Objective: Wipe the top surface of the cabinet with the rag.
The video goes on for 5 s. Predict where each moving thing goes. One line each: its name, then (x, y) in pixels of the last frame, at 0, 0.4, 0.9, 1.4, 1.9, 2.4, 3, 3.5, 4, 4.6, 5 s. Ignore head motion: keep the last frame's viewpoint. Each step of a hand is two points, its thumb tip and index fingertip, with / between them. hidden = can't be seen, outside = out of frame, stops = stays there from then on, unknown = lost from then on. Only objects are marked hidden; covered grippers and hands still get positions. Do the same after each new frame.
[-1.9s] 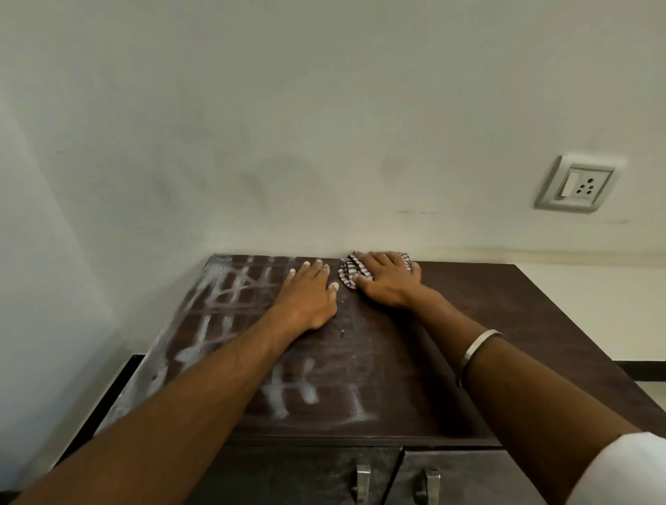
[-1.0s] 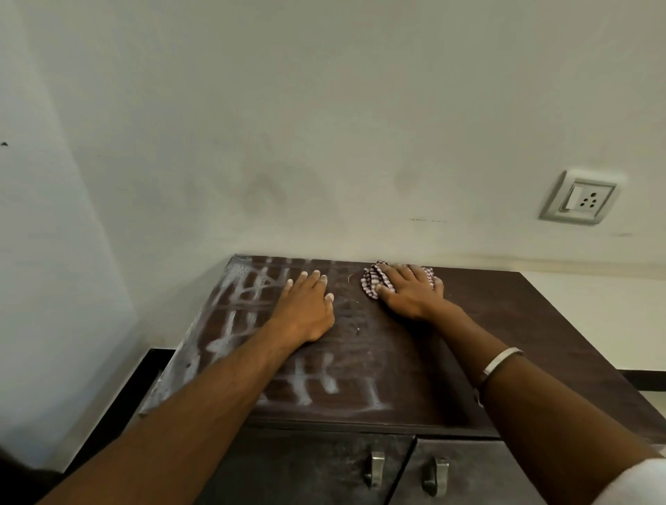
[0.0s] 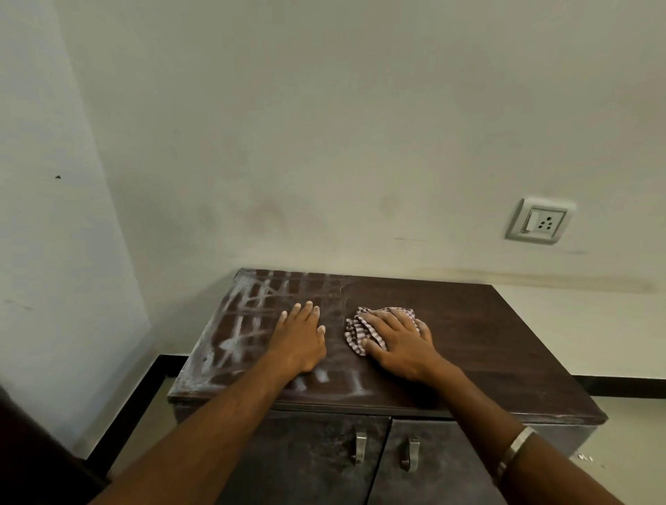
checkered rag: (378, 329) (366, 346) (362, 359) (356, 371) (359, 375) (326, 369) (307, 364) (311, 347) (318, 335) (332, 315) (322, 305)
left hand: (322, 324)/(315, 303) (322, 334)/(317, 310) (318, 347)/(311, 321) (311, 359)/(304, 331) (302, 366)/(295, 336) (271, 357)/(265, 329) (267, 340)/(263, 314) (271, 323)/(267, 299) (284, 311)/(280, 290) (278, 309)/(273, 289) (281, 304)/(277, 285)
right hand: (364, 336)/(361, 310) (352, 354)/(350, 323) (347, 370)/(345, 335) (337, 382)/(337, 345) (337, 385)/(340, 349) (306, 381)/(305, 345) (293, 378)/(291, 342) (297, 359)/(295, 328) (305, 344)/(302, 316) (320, 322)/(318, 300) (309, 312)/(307, 290)

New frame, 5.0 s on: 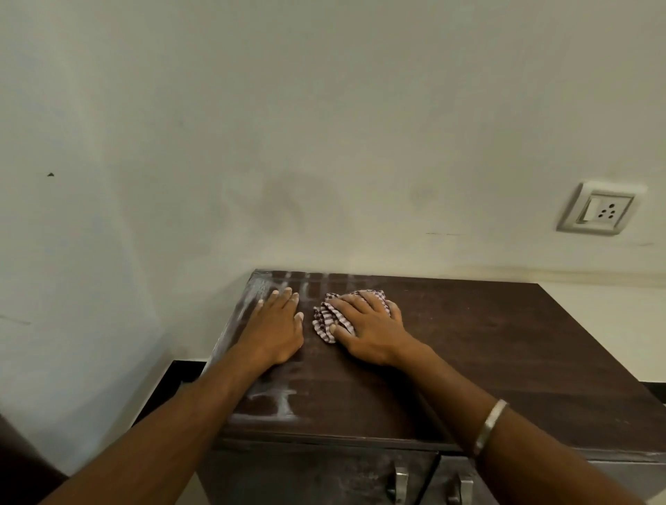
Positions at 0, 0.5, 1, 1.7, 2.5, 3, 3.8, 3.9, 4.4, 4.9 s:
checkered rag: (348, 312) (351, 299) (348, 288) (330, 281) (321, 280) (355, 291) (381, 326) (343, 335) (354, 356) (332, 387)
left hand: (301, 311)/(296, 289) (308, 297)/(304, 277) (305, 296)/(300, 278) (297, 298)/(291, 280) (271, 301)/(267, 283) (278, 310)/(275, 289) (284, 329)/(279, 305) (276, 331)/(271, 305) (265, 350)/(260, 321) (246, 376)/(240, 342)
right hand: (333, 321)/(330, 295) (336, 306)/(335, 282) (333, 295)/(333, 272) (310, 287)/(314, 265) (304, 285)/(309, 265) (334, 295)/(343, 273) (356, 331)/(364, 304) (317, 342)/(326, 311) (327, 365)/(335, 330) (307, 402)/(309, 358)

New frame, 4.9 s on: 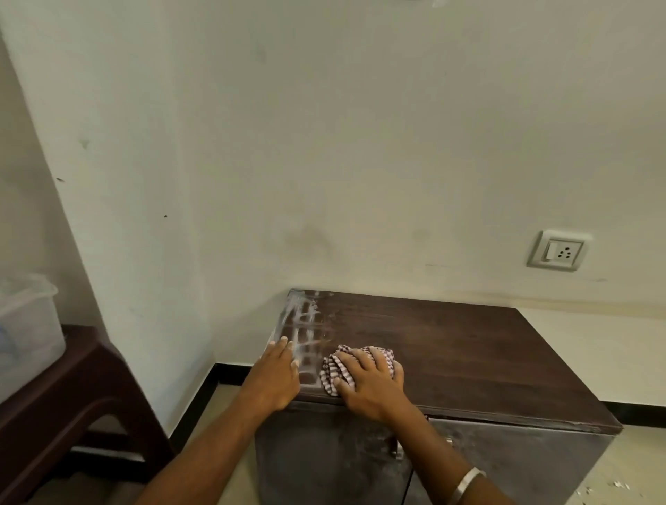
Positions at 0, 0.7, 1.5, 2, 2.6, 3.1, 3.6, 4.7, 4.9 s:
checkered rag: (354, 368) (314, 363) (318, 317) (318, 304) (318, 299) (309, 295) (308, 292) (301, 305) (297, 321)
left hand: (296, 356)/(289, 336) (277, 355)/(272, 335) (290, 323)/(286, 306) (297, 314)/(294, 299) (292, 311)/(289, 298) (290, 309)/(286, 297) (285, 312)/(281, 302) (273, 333)/(269, 321) (267, 340)/(263, 327)
right hand: (337, 375)/(337, 348) (300, 373)/(298, 346) (306, 325)/(305, 307) (307, 311)/(307, 295) (308, 304)/(309, 288) (297, 300)/(301, 286) (298, 296)/(295, 282) (286, 312)/(280, 299) (287, 329)/(277, 316)

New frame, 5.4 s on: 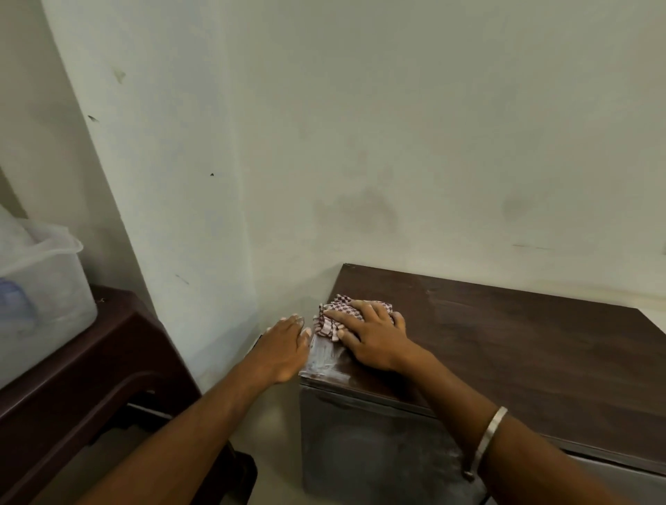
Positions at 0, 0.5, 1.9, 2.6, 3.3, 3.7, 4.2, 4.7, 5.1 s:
checkered rag: (350, 317) (349, 335) (514, 324) (415, 286) (478, 322) (397, 342) (362, 371) (337, 369) (281, 373)
left hand: (308, 331)/(302, 316) (298, 339)/(295, 324) (342, 329)/(336, 308) (368, 312)/(363, 291) (361, 327)/(356, 305) (341, 339)/(334, 315) (324, 354)/(318, 326) (335, 357)/(331, 348) (289, 409)/(291, 345)
right hand: (340, 328)/(328, 308) (342, 349)/(328, 325) (495, 329)/(490, 309) (401, 291)/(397, 274) (457, 328)/(455, 304) (369, 358)/(373, 322) (356, 411)/(337, 351) (340, 383)/(325, 352) (290, 360)/(289, 331)

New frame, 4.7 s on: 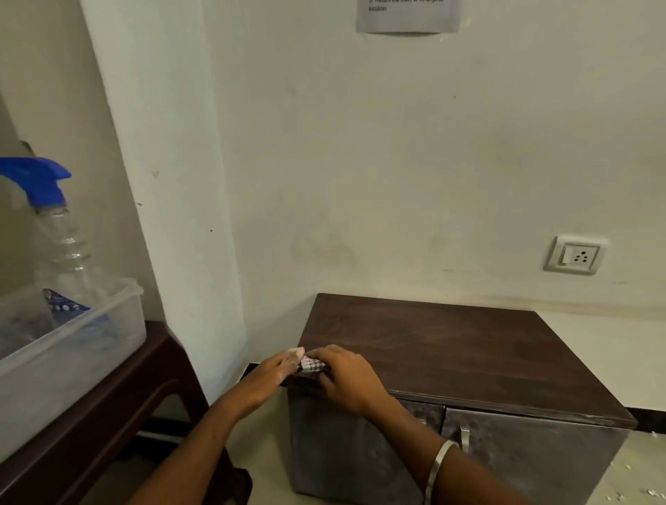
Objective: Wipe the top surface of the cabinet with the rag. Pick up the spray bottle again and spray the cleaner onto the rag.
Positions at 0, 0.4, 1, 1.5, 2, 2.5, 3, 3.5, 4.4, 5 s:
checkered rag: (313, 363) (276, 362) (97, 279) outside outside outside outside outside outside outside
clear spray bottle with blue trigger: (65, 260) (65, 260) (65, 260) (56, 264) (30, 240) outside (59, 358) (118, 348) (131, 397) (105, 397)
left hand: (311, 352)/(309, 352) (283, 380)/(282, 344) (78, 278)/(83, 261) outside outside outside outside outside outside outside
right hand: (316, 372)/(305, 353) (282, 354)/(280, 336) (146, 219)/(136, 234) (9, 218)/(66, 197) outside/(5, 145) outside outside (25, 248)/(40, 262) (33, 308)/(59, 320) outside/(24, 322)

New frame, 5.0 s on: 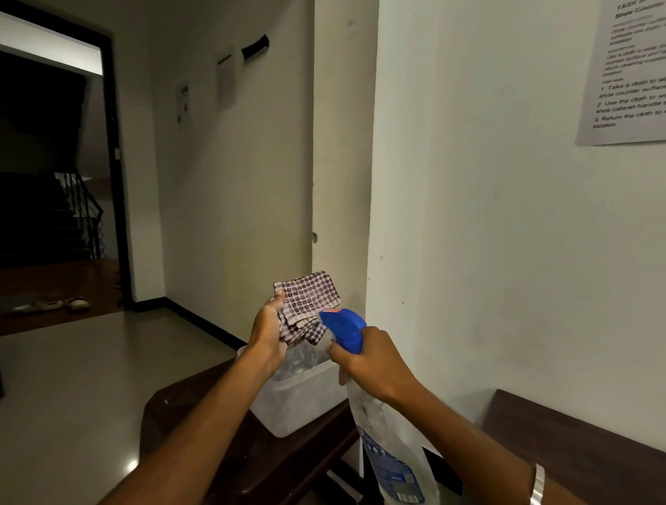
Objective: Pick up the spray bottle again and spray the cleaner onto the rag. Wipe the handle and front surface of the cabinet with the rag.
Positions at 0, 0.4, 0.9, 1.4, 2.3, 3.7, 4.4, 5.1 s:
checkered rag: (306, 305) (304, 304) (286, 313) (283, 315) (297, 307) outside outside outside
clear spray bottle with blue trigger: (377, 416) (402, 397) (361, 274) (331, 306) (334, 316) hidden hidden hidden
left hand: (284, 296)/(302, 296) (282, 296)/(299, 296) (268, 300)/(280, 301) (265, 298)/(277, 301) (270, 295)/(285, 291) outside outside outside
right hand: (330, 343)/(337, 351) (358, 328)/(363, 336) (336, 205)/(346, 222) (309, 266)/(327, 265) (349, 286)/(366, 274) outside outside outside

